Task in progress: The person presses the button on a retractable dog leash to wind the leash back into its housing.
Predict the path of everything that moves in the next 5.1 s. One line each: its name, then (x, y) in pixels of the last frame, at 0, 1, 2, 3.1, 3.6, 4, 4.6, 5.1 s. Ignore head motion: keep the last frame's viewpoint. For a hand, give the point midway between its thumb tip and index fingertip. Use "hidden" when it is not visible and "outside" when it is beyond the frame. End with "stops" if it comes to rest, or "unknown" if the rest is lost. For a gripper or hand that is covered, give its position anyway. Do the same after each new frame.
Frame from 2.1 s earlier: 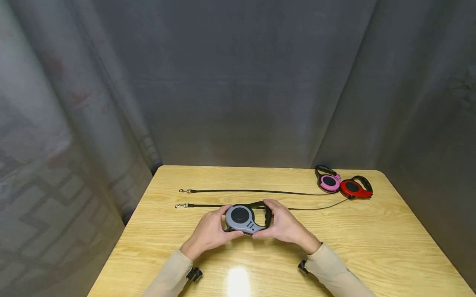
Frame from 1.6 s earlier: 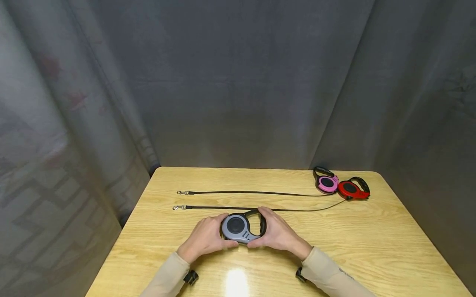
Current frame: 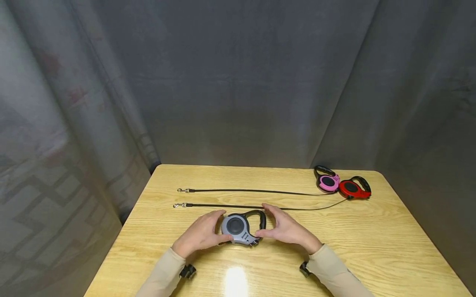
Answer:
left hand: (231, 226) (216, 214) (207, 214) (198, 209) (189, 206) stops
right hand: (262, 220) (286, 209) (309, 204) (334, 201) (346, 197) (360, 194) (372, 194) (374, 193)

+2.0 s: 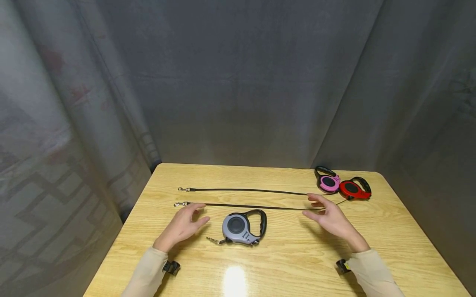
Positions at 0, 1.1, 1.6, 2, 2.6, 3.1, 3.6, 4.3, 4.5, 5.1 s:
left hand: (208, 213) (198, 208) (189, 205) (186, 203) (187, 203) (187, 203) (185, 205) (182, 209) (181, 207) (178, 203)
right hand: (310, 204) (335, 201) (347, 198) (361, 195) (373, 195) (374, 194) (369, 197) (368, 201) stops

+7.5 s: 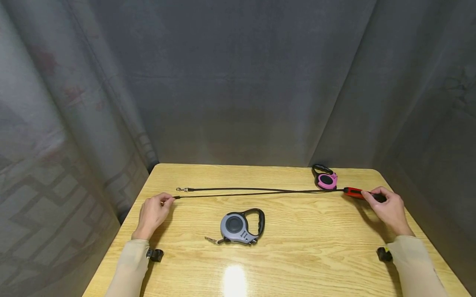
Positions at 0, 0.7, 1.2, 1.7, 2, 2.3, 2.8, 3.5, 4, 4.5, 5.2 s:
red retractable dog leash: (361, 194) (365, 194) (367, 194) (364, 195) (362, 194) (360, 194) (357, 194) (355, 194) (354, 195) (350, 195) (346, 195)
right hand: (373, 196) (380, 195) (377, 192) (375, 194) (372, 192) (371, 193) (368, 192) (364, 192) (365, 192) (361, 192) (357, 191)

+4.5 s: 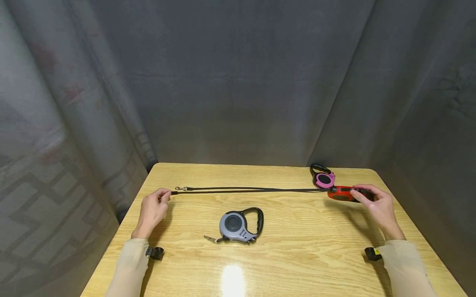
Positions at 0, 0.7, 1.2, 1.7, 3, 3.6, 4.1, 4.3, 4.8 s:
red retractable dog leash: (347, 194) (343, 194) (340, 194) (337, 194) (328, 194) (324, 194) (322, 194) stops
left hand: (170, 194) (171, 193) (172, 194) (175, 193) (178, 194) (180, 194) stops
right hand: (358, 191) (354, 190) (352, 190) (347, 191) (338, 192) (334, 191) (332, 191) (331, 191) (328, 191)

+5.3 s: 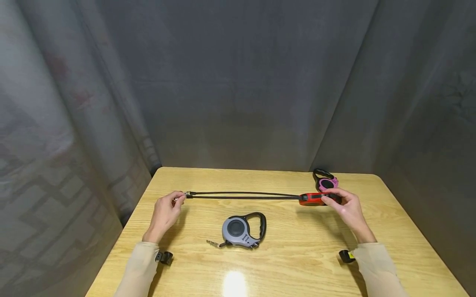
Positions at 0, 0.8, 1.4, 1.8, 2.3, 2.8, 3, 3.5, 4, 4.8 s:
red retractable dog leash: (318, 199) (316, 199) (313, 200) (311, 200) (309, 200) (306, 201) (305, 200) (303, 202) (301, 202) (297, 203)
left hand: (185, 198) (185, 198) (187, 198) (188, 198) (188, 199) (189, 199) (190, 199) (192, 199) (195, 200) (198, 201)
right hand: (328, 197) (326, 197) (322, 198) (320, 198) (318, 199) (315, 199) (314, 199) (312, 200) (310, 201) (305, 202)

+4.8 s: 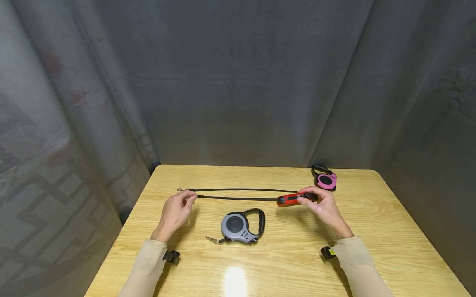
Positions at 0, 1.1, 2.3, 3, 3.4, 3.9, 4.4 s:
red retractable dog leash: (295, 199) (290, 199) (286, 200) (282, 201) (280, 202) (277, 201) (273, 202)
left hand: (197, 198) (201, 199) (207, 200) (212, 201) (217, 203) (219, 204) (224, 206)
right hand: (304, 198) (297, 199) (293, 199) (288, 200) (286, 201) (282, 201) (279, 201)

